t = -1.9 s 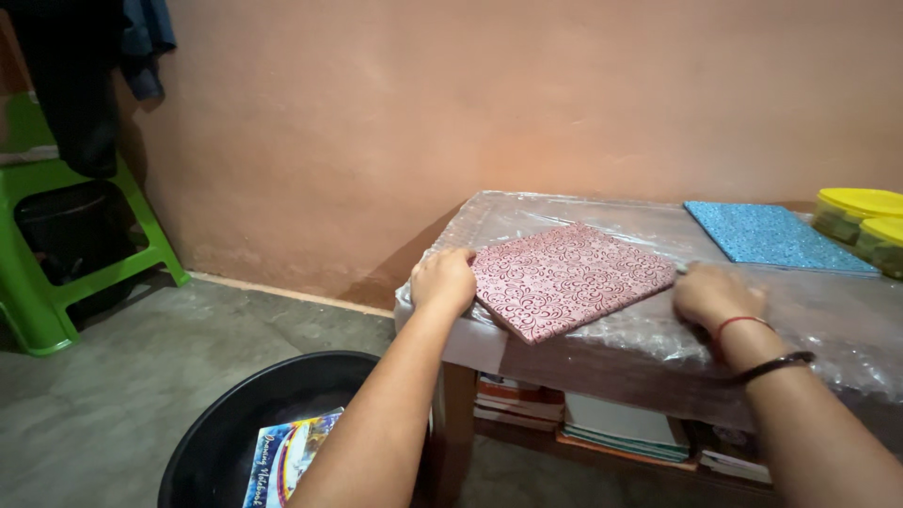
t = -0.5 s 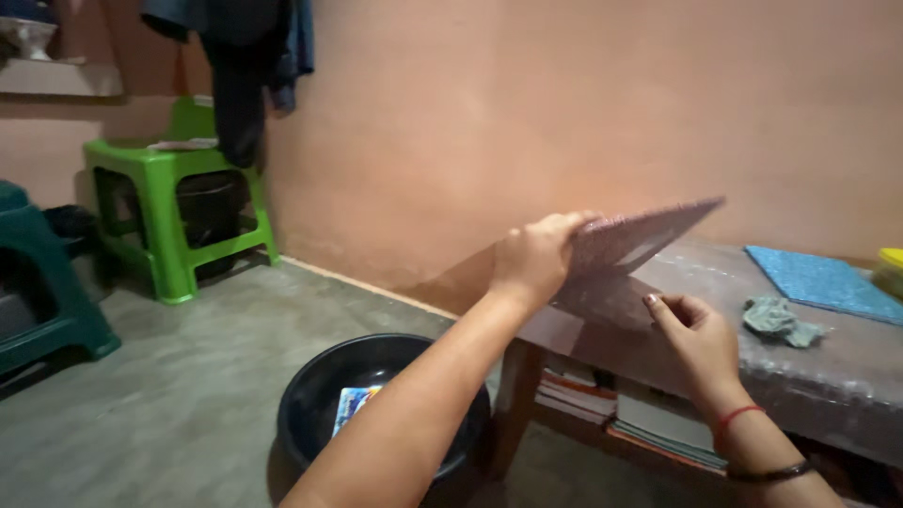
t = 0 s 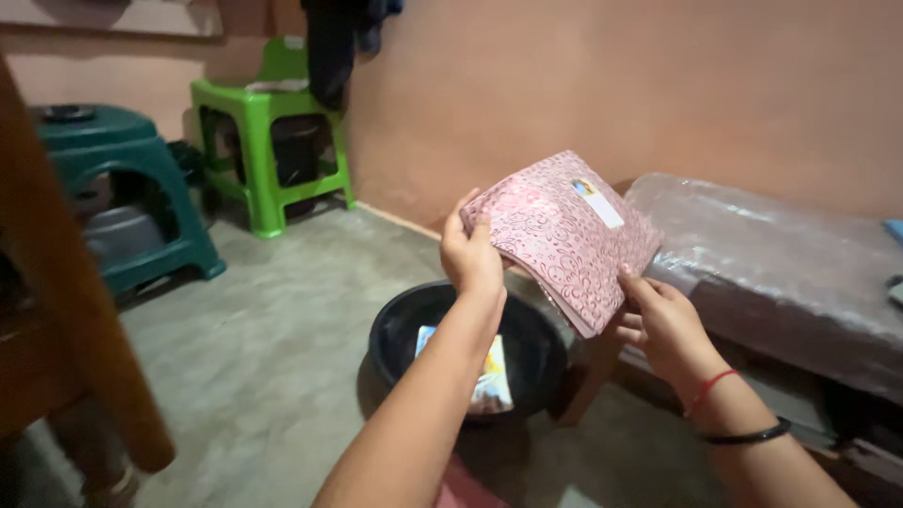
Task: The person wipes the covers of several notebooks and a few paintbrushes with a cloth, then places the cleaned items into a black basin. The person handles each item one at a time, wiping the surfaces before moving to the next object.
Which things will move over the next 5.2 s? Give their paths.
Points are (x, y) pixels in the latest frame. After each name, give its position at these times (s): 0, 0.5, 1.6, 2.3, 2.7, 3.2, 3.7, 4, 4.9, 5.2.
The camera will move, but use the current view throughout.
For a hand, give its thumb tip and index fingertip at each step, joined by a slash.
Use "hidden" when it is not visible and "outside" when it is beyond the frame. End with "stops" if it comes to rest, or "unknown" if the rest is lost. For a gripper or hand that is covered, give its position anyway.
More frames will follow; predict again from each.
pink patterned notebook: (564, 237) (467, 325) (456, 385) (457, 374) (453, 367) stops
grey-green crumpled cloth: (896, 291) (896, 291) (896, 291) (896, 291) (896, 291) (896, 291) (896, 291) (896, 291) outside outside
left hand: (485, 211)/(477, 190) (397, 324)/(386, 307) (418, 395)/(380, 394) (435, 397)/(399, 366) (449, 386)/(418, 358) (529, 316)/(510, 290) (693, 277)/(673, 254) (803, 319)/(789, 270) outside outside
right hand: (630, 273)/(616, 282) (505, 355)/(496, 360) (494, 410)/(493, 410) (484, 413)/(492, 409) (485, 391)/(485, 386) (545, 339)/(544, 333) (757, 290)/(755, 279) (868, 301)/(890, 285) outside outside

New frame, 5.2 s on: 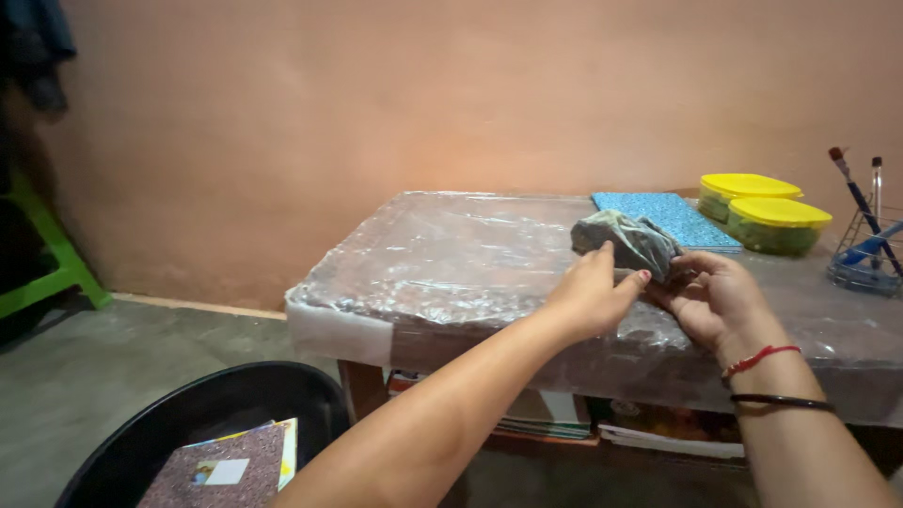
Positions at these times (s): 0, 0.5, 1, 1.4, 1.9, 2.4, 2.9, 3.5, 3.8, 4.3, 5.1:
blue patterned notebook: (666, 217) (666, 217) (666, 217) (663, 216) (657, 228) (589, 264) (486, 290) (490, 289) (476, 296) (480, 293) (485, 293)
grey-green crumpled cloth: (626, 243) (718, 224) (743, 246) (752, 239) (753, 247) (740, 266) (535, 282) (442, 286) (531, 257) (490, 262) (408, 265)
left hand: (648, 277)/(609, 237) (666, 269)/(673, 249) (669, 269)/(653, 239) (664, 255)/(653, 242) (637, 257)/(635, 252) (512, 275)/(526, 274) (398, 283)/(406, 279) (413, 300)/(401, 272) stops
right hand: (679, 258)/(668, 256) (726, 250)/(714, 243) (766, 255)/(738, 242) (765, 254)/(740, 235) (795, 230)/(770, 229) (752, 251)/(754, 235) (567, 268)/(569, 257) (489, 281)/(493, 268) (560, 256)/(572, 241) (516, 264)/(523, 252) (447, 268)/(452, 251)

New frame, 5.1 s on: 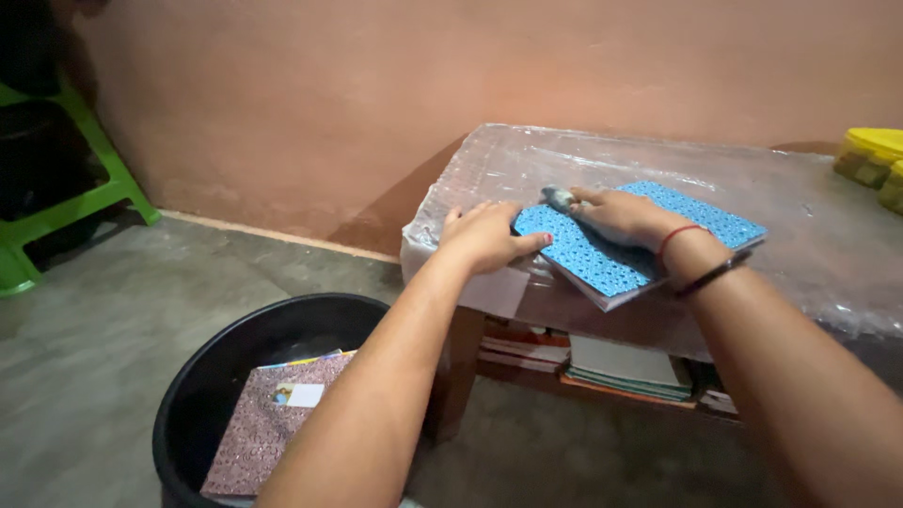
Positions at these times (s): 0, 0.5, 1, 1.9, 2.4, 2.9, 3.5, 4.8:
blue patterned notebook: (635, 240) (624, 241) (636, 241) (638, 247) (628, 248) (638, 241) (615, 247) (648, 247)
grey-green crumpled cloth: (563, 200) (654, 185) (618, 216) (653, 221) (702, 221) (540, 216) (650, 187) (601, 237)
left hand: (551, 239)/(522, 211) (551, 238)/(520, 214) (554, 240)/(523, 207) (550, 244)/(522, 206) (549, 245)/(521, 205) (546, 242)/(526, 216) (553, 243)/(524, 209) (523, 222)/(526, 209)
right hand: (571, 208)/(569, 190) (652, 187)/(654, 188) (617, 226)/(620, 219) (663, 238)/(660, 230) (700, 229)/(708, 224) (555, 226)/(555, 206) (649, 192)/(658, 192) (608, 262)/(611, 236)

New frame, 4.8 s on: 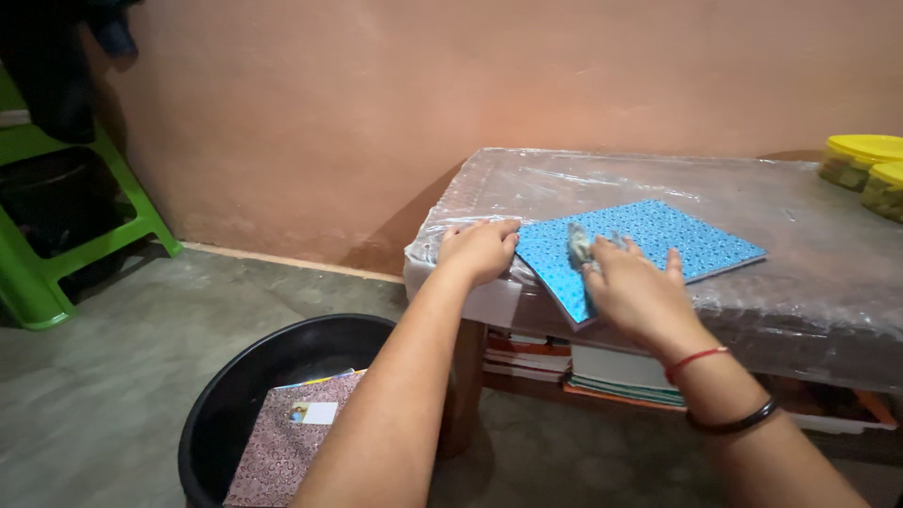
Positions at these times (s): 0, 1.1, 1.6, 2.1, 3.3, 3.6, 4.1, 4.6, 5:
blue patterned notebook: (632, 255) (623, 253) (664, 179) (621, 245) (636, 253) (627, 254) (616, 253) (637, 269) (624, 270)
grey-green crumpled cloth: (586, 248) (776, 232) (793, 226) (825, 222) (529, 236) (571, 217) (617, 215) (518, 239) (550, 261)
left hand: (514, 237)/(517, 225) (539, 322)/(555, 248) (583, 141)/(578, 115) (527, 203)/(511, 204) (506, 218)/(505, 224) (512, 222)/(510, 222) (511, 222)/(512, 218) stops
right hand: (591, 271)/(596, 247) (779, 233)/(790, 235) (799, 229)/(802, 223) (826, 218)/(835, 210) (530, 242)/(536, 239) (584, 222)/(591, 222) (619, 216)/(629, 223) (517, 254)/(526, 237) (564, 283)/(568, 251)

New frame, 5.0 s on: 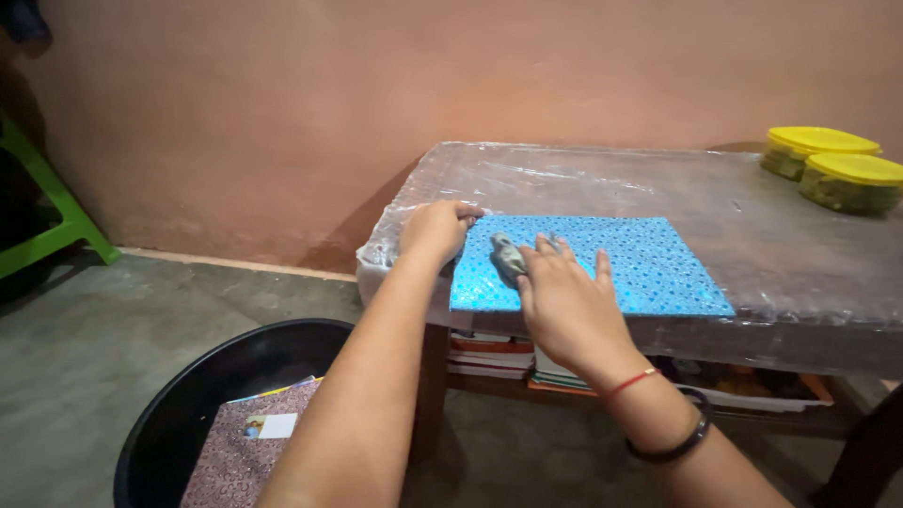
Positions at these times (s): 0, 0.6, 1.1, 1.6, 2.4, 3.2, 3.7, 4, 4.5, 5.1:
blue patterned notebook: (586, 264) (576, 262) (587, 263) (608, 185) (305, 295) (325, 428) (317, 422) (308, 413) stops
grey-green crumpled cloth: (511, 258) (681, 245) (706, 230) (718, 235) stops
left hand: (471, 220)/(479, 212) (473, 220)/(479, 211) (509, 308)/(514, 262) (506, 220)/(517, 191) (184, 361)/(204, 346) (234, 477)/(244, 468) (241, 476)/(241, 463) (245, 464)/(256, 437) (313, 362)/(325, 337) (642, 298)/(630, 279)
right hand: (524, 281)/(528, 247) (696, 264)/(699, 264) (716, 219)/(738, 207) (756, 185)/(760, 193) (292, 392)/(295, 386) (329, 460)/(328, 469) (311, 463)/(326, 440) (280, 452)/(280, 443) (331, 360)/(327, 341) (703, 262)/(712, 232)

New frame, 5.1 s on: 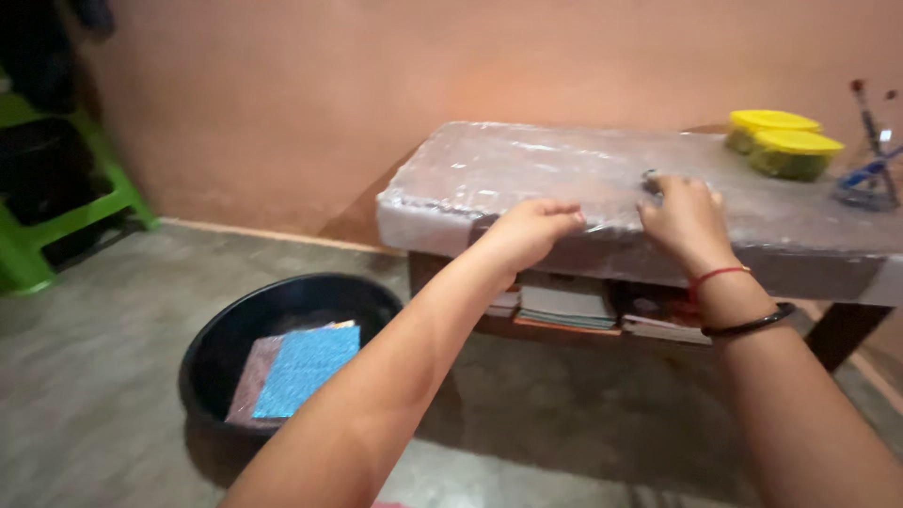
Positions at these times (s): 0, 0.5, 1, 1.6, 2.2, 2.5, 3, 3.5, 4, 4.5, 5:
grey-green crumpled cloth: (652, 181) (683, 186) (680, 175) outside outside outside outside (732, 174) (602, 165) (615, 155) (641, 164)
wire holder with paintbrushes: (871, 176) (871, 176) (871, 176) (871, 176) (871, 176) (884, 167) (856, 162) (628, 142) (505, 152) stops
left hand: (580, 217)/(578, 210) (667, 225)/(646, 196) (674, 233)/(667, 211) (830, 227)/(794, 193) outside/(856, 168) outside/(863, 160) outside/(843, 156) (664, 148)/(617, 130) (524, 151)/(496, 159) stops
right hand: (639, 202)/(648, 179) (680, 215)/(702, 211) (701, 193)/(705, 182) outside outside outside outside (763, 172)/(774, 159) (621, 170)/(628, 162) (622, 163)/(643, 132) (561, 177)/(560, 169)

